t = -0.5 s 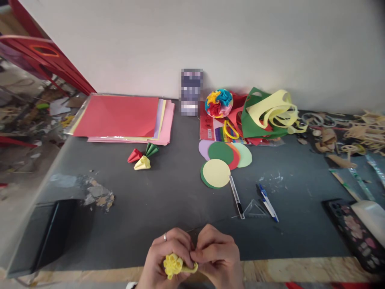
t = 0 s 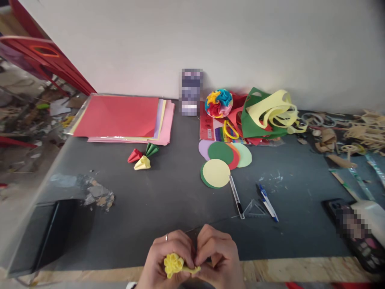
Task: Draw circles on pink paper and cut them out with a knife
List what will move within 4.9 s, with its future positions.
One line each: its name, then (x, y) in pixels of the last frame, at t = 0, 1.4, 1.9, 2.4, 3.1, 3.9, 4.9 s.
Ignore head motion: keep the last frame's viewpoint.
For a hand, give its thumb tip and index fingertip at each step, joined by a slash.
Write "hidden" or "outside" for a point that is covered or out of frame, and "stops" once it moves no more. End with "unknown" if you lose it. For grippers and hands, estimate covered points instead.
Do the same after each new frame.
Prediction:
yellow ruffled paper flower: (176, 265) (181, 255) (183, 252) (185, 252) (190, 258) (190, 260) (187, 251)
left hand: (196, 281)/(193, 272) (190, 257)/(188, 236) (190, 258)/(185, 231) (189, 257)/(186, 233) (191, 273)/(190, 240) (195, 269)/(192, 243) (191, 259)/(187, 238)
right hand: (193, 266)/(193, 266) (192, 264)/(190, 266) (189, 266)/(189, 263) (184, 259)/(191, 262) (198, 257)/(199, 262) (198, 259)/(196, 266) (195, 269)/(194, 251)

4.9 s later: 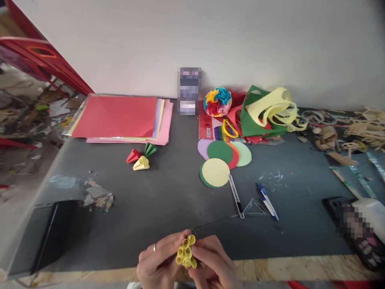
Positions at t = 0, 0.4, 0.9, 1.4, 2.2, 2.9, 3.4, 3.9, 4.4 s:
left hand: (189, 259)/(185, 238) (197, 265)/(182, 232) (192, 255)/(185, 234) (186, 252)/(185, 239) (188, 252)/(186, 235) (183, 250)/(186, 239) (186, 251)/(184, 236) (187, 256)/(185, 242) (189, 257)/(185, 244)
right hand: (193, 269)/(193, 251) (197, 257)/(195, 240) (195, 247)/(194, 240) (195, 248)/(195, 251) (192, 254)/(195, 247) (191, 246)/(195, 259) (191, 259)/(191, 260) (192, 255)/(197, 258) (191, 261)/(202, 262)

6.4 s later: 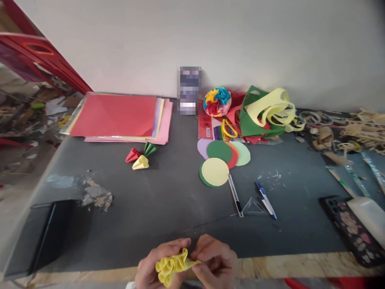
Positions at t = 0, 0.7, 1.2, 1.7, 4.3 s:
yellow ruffled paper flower: (174, 266) (176, 262) (177, 262) (173, 262) (182, 254)
left hand: (185, 268)/(177, 251) (189, 271)/(176, 247) (190, 275)/(177, 247) (185, 262)/(174, 247) (190, 263)/(183, 238)
right hand: (196, 263)/(199, 263) (193, 279)/(199, 275) outside/(196, 267) (193, 262)/(190, 276) unknown

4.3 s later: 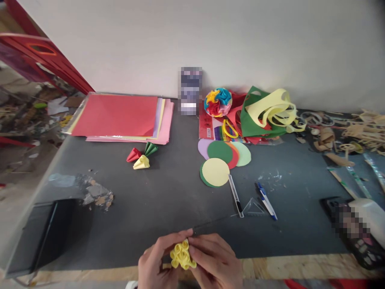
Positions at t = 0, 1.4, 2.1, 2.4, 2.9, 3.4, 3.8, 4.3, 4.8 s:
yellow ruffled paper flower: (183, 254) (191, 264) (188, 264) (188, 271) (186, 271) (180, 266) (179, 263) (179, 269) (176, 267)
left hand: (191, 263)/(183, 238) (202, 288)/(195, 254) (198, 284)/(194, 251) outside/(194, 261) (196, 281)/(194, 263) (189, 275)/(188, 257) (187, 268)/(185, 254) (186, 281)/(183, 260) (189, 275)/(181, 259)

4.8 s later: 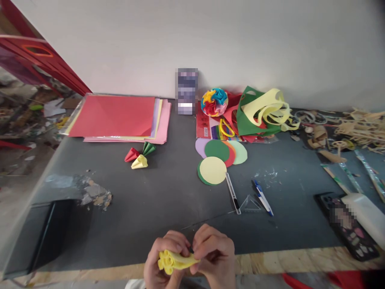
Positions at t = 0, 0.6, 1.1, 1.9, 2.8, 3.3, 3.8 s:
yellow ruffled paper flower: (174, 261) (169, 258) (170, 266) (171, 261) (172, 254) (174, 250) (185, 244)
left hand: (186, 268)/(179, 253) (181, 274)/(173, 248) (182, 279)/(174, 255) (184, 263)/(168, 241) (182, 253)/(172, 238) (185, 251)/(176, 234) (183, 252)/(178, 233)
right hand: (185, 269)/(195, 261) (180, 285)/(185, 270) (180, 281)/(186, 278) (192, 259)/(183, 269) (187, 258)/(184, 260) (185, 252)/(182, 251) (188, 251)/(190, 229)

